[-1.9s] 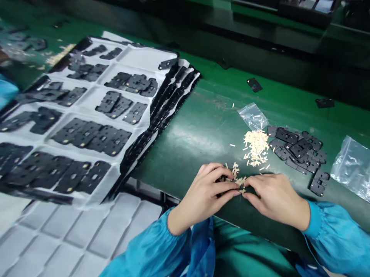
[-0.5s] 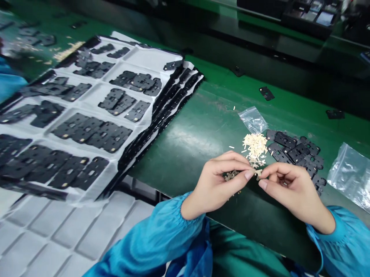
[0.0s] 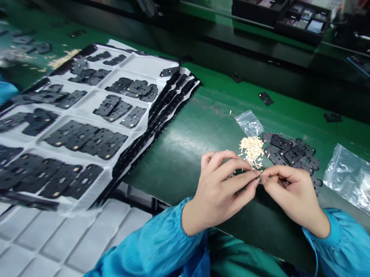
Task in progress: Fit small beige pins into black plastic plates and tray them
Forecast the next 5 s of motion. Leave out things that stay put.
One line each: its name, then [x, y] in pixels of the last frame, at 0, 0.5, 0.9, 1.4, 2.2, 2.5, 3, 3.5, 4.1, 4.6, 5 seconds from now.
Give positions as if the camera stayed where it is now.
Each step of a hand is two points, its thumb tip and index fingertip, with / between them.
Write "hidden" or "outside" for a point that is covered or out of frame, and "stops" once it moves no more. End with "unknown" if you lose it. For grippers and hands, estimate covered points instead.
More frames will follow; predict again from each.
small beige-backed strip: [260, 178] [261, 179] [263, 173] [262, 176] [262, 173] [264, 175] [265, 175] [264, 173] [265, 171] [265, 168] hidden
black plastic plate: [266, 99] [266, 99] [266, 99] [266, 99] [266, 99] [266, 99] [266, 99] [266, 99] [266, 99] [266, 99] [307, 112]
left hand: [254, 177]/[259, 176] [257, 176]/[260, 179] [258, 174]/[262, 173] [254, 169]/[255, 176] [257, 171]/[263, 175] [262, 177]/[270, 178] [262, 176]/[269, 180] [254, 167]/[258, 175] [260, 175]/[271, 173] [256, 173]/[267, 164] [248, 168]/[255, 160]
right hand: [263, 179]/[259, 185] [267, 181]/[262, 188] [269, 178]/[264, 184] [271, 180]/[265, 186] [269, 175]/[264, 181] [268, 177]/[265, 185] [268, 177]/[265, 185] [270, 177]/[265, 183] [271, 170]/[268, 166] [270, 167]/[269, 171] [306, 119]/[312, 104]

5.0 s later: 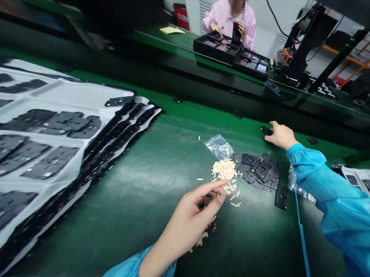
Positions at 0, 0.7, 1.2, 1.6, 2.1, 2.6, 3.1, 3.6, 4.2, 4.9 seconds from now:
black plastic plate: [267, 131] [226, 183] [221, 178] [224, 182] stops
left hand: [223, 194]/[230, 184] [230, 185]/[232, 180] [221, 179]/[222, 173] [222, 184]/[223, 172] [223, 187]/[226, 173] [224, 187]/[227, 175] [223, 187]/[225, 176] [225, 187]/[227, 178] stops
right hand: [268, 135]/[270, 124] [241, 185]/[238, 162] [242, 181]/[244, 181] [242, 189]/[239, 191] [240, 189]/[240, 194] [238, 192]/[238, 195] [244, 191]/[240, 192] [241, 194]/[237, 195] stops

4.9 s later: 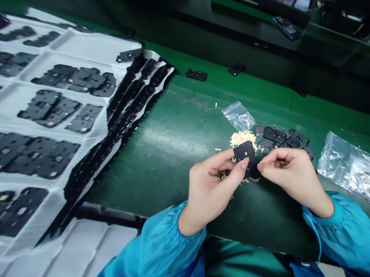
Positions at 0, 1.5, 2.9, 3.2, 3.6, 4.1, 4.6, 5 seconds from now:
black plastic plate: [246, 158] [242, 158] [252, 159] [254, 147] hidden hidden hidden hidden
small beige-backed strip: hidden hidden hidden hidden hidden [233, 187] [245, 205] [250, 211]
left hand: [245, 162]/[247, 154] [241, 160]/[243, 148] [250, 160]/[245, 157] [254, 156]/[249, 147] [226, 179]/[228, 175] [230, 193]/[230, 193] [241, 208]/[245, 216] [241, 212]/[247, 220]
right hand: [262, 170]/[259, 172] [249, 175]/[255, 178] [251, 173]/[256, 175] [261, 150]/[274, 166] [252, 175]/[249, 176] [244, 184]/[243, 187] [253, 203]/[257, 204] [258, 209]/[257, 210]

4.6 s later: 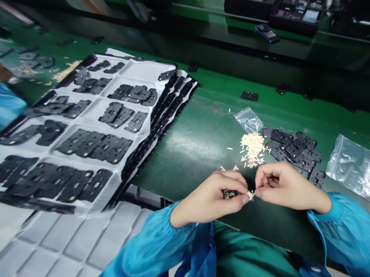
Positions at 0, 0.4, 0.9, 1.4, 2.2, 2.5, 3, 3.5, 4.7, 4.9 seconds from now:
small beige-backed strip: [251, 195] [255, 202] [252, 172] [256, 174] [256, 174] [254, 169] [255, 170] [257, 171] [258, 180] [259, 176]
left hand: [248, 197]/[252, 205] [248, 202]/[253, 209] [249, 174]/[254, 177] [250, 176]/[256, 181] [254, 175]/[258, 184] [249, 170]/[253, 175] [252, 171]/[257, 180] [253, 172]/[256, 182] [255, 181]/[254, 185] [257, 181]/[257, 184]
right hand: [259, 195]/[262, 196] [263, 201]/[263, 201] [255, 174]/[257, 180] [264, 172]/[261, 181] [259, 174]/[259, 183] [259, 171]/[256, 175] [258, 173]/[257, 179] [259, 172]/[260, 178] [255, 178]/[262, 178] [255, 172]/[261, 177]

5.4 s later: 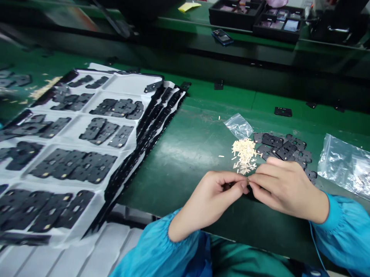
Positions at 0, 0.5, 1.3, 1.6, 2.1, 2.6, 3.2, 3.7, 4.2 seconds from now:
small beige-backed strip: [248, 181] [250, 178] [251, 176] [252, 178] [253, 178] [249, 179] [253, 182] [253, 176] [255, 176]
left hand: [244, 184]/[249, 195] [247, 181]/[253, 190] [248, 177]/[251, 190] [248, 178]/[250, 190] [248, 178]/[252, 186] [246, 177]/[244, 191] [248, 179]/[245, 192] [247, 180]/[254, 179] [247, 182]/[256, 176]
right hand: [251, 183]/[254, 188] [253, 180]/[255, 184] [254, 179]/[255, 184] [255, 179]/[255, 184] [258, 174]/[258, 182] [257, 182]/[250, 179] [254, 187]/[255, 190] [258, 176]/[254, 183] [260, 176]/[256, 184]

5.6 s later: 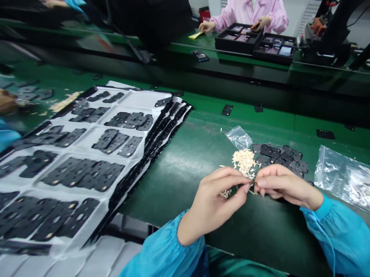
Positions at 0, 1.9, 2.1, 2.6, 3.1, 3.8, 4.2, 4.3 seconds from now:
black plastic plate: [349, 127] outside [325, 135] [311, 154] [285, 148] [268, 152] [262, 149] [261, 149]
black plastic plate: [227, 110] [243, 108] [250, 106] hidden hidden hidden hidden hidden
left hand: [247, 184]/[253, 185] [239, 111]/[233, 112] [246, 109]/[242, 108] [272, 161]/[269, 150] [264, 156]/[265, 168] [270, 168]/[267, 155] [263, 161]/[258, 147] [263, 161]/[258, 145]
right hand: [254, 187]/[255, 191] [354, 119]/[363, 113] [314, 141]/[320, 128] [283, 161]/[284, 135] [281, 172]/[276, 156] [275, 165]/[276, 143] [277, 164]/[279, 169] [277, 166]/[279, 171]

